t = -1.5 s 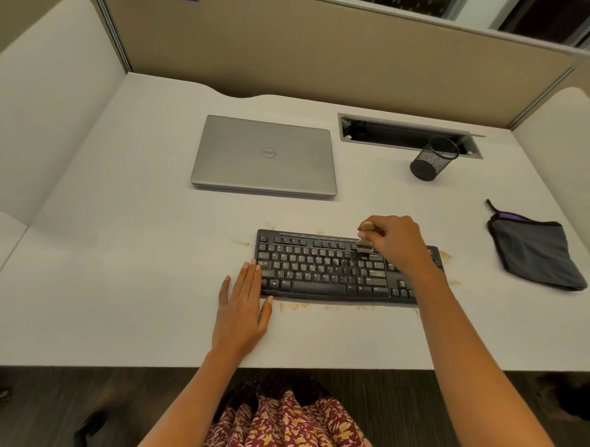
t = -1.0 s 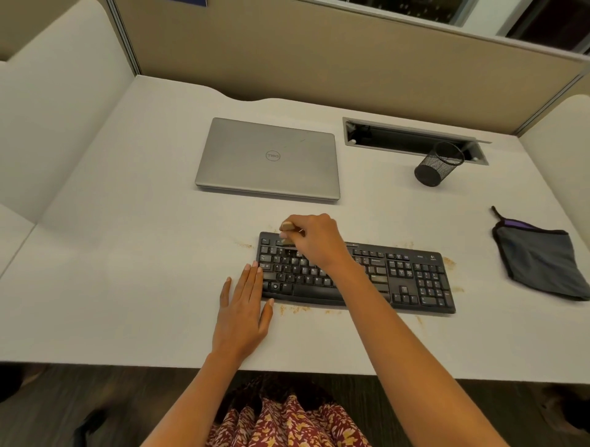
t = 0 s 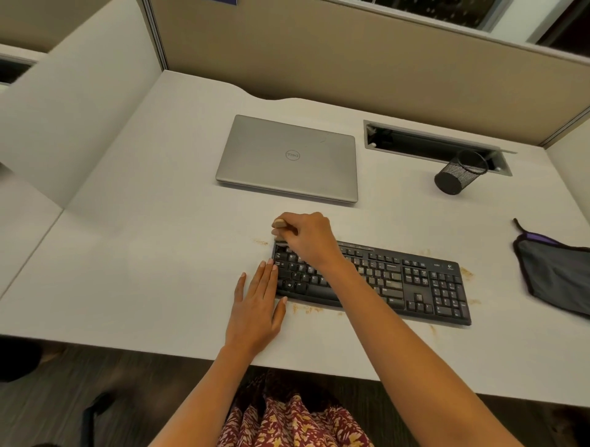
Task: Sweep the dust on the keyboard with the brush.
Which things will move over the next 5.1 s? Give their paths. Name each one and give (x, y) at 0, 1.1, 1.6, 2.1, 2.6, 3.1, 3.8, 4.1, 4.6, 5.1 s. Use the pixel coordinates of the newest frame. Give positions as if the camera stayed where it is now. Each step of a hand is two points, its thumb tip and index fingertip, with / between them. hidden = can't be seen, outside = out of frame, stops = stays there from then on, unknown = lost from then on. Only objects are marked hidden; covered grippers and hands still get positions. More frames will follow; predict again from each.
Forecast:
small wooden-handled brush: (279, 229) (392, 239) (311, 230) (423, 259) (343, 247) (319, 238) (283, 243) (370, 250) (380, 269) (332, 269)
right hand: (278, 228)/(275, 227) (392, 227)/(388, 234) (318, 224)/(315, 223) (422, 254)/(419, 256) (339, 243)/(339, 246) (325, 233)/(322, 231) (287, 238)/(284, 239) (385, 241)/(382, 243) (389, 260)/(381, 271) (342, 265)/(333, 277)

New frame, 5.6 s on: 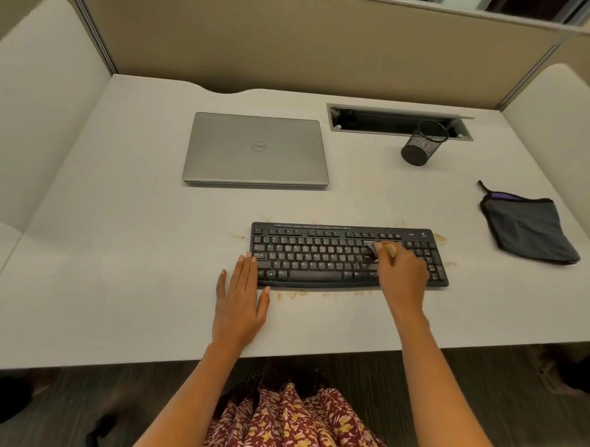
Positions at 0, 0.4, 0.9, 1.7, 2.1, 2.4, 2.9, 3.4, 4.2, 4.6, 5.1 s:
small wooden-handled brush: (381, 249) (297, 260) (336, 258) (286, 258) (288, 248) (279, 248) (274, 242) (289, 248) (285, 249) (278, 256) (274, 266)
right hand: (383, 244)/(378, 255) (294, 257)/(289, 254) (339, 255)/(332, 255) (291, 254)/(284, 259) (291, 244)/(283, 251) (282, 241)/(274, 244) (277, 239)/(270, 240) (292, 242)/(285, 246) (290, 240)/(282, 251) (279, 249)/(273, 261) (277, 253)/(276, 274)

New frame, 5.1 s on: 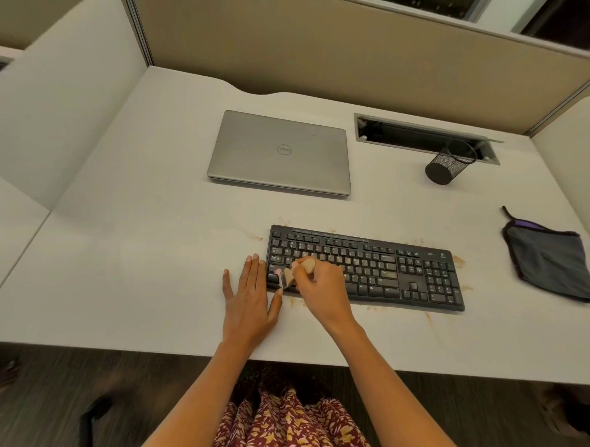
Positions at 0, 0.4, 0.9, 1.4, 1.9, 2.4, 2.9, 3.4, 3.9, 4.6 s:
small wooden-handled brush: (293, 272) (296, 273) (283, 289) (319, 293) (358, 280) (410, 274) (346, 254) (290, 267) (338, 262) (327, 262)
right hand: (297, 259)/(294, 280) (302, 259)/(299, 278) (278, 293)/(269, 283) (311, 294)/(305, 281) (358, 282)/(353, 272) (403, 272)/(396, 270) (348, 253)/(345, 245) (294, 264)/(289, 259) (342, 258)/(336, 258) (332, 255)/(323, 260)

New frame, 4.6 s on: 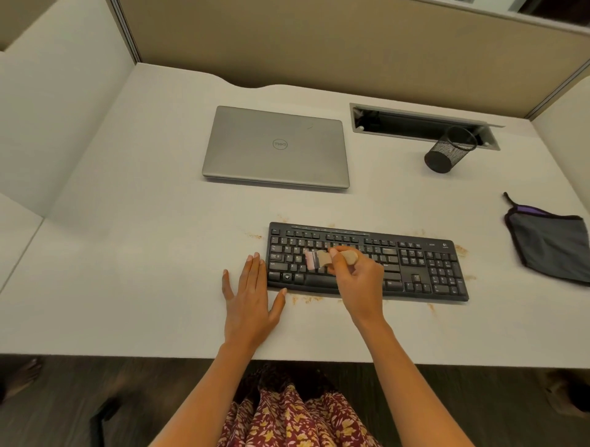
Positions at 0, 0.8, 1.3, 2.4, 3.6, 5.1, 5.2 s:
small wooden-handled brush: (328, 259) (321, 250) (321, 261) (322, 262) (341, 256) (376, 257) (380, 257)
left hand: (280, 289)/(259, 263) (281, 289)/(259, 263) (281, 290)/(259, 263) (281, 289)/(259, 262) (281, 289)/(260, 262) (332, 268)/(316, 238) (334, 266)/(319, 235)
right hand: (332, 252)/(324, 257) (325, 253)/(321, 243) (322, 253)/(335, 282) (323, 255)/(329, 277) (345, 253)/(341, 256) (379, 254)/(376, 250) (382, 255)/(380, 249)

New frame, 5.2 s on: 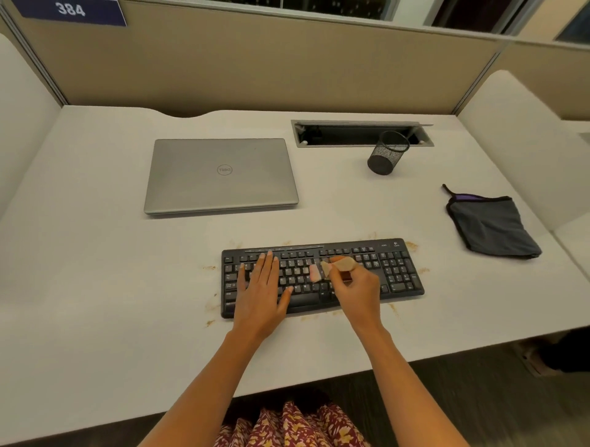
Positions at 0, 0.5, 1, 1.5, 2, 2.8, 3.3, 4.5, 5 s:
small wooden-handled brush: (331, 269) (343, 273) (342, 275) (338, 286) (338, 284) (357, 277) (356, 266) (349, 260) (356, 255)
left hand: (289, 285)/(273, 255) (304, 275)/(292, 247) (307, 275)/(296, 249) stops
right hand: (332, 266)/(329, 261) (344, 264)/(343, 277) (346, 272)/(343, 279) (337, 283)/(332, 285) (339, 285)/(333, 285) (357, 276)/(351, 276) (358, 264)/(352, 264) (349, 252)/(353, 271) (356, 248)/(363, 267)

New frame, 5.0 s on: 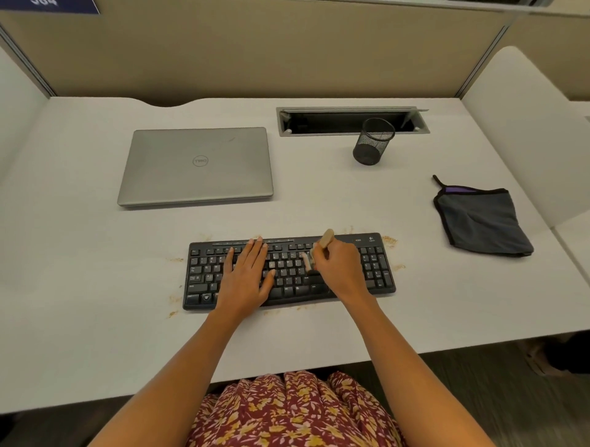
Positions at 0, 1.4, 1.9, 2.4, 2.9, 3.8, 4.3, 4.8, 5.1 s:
small wooden-handled brush: (316, 252) (328, 255) (323, 260) (325, 255) (323, 258) (315, 264) (310, 260) (315, 270) (321, 271)
right hand: (317, 244)/(321, 264) (327, 246)/(327, 262) (320, 249)/(322, 265) (326, 244)/(325, 260) (325, 247)/(325, 263) (314, 252)/(315, 269) (309, 251)/(311, 268) (314, 254)/(319, 275) (319, 257)/(327, 278)

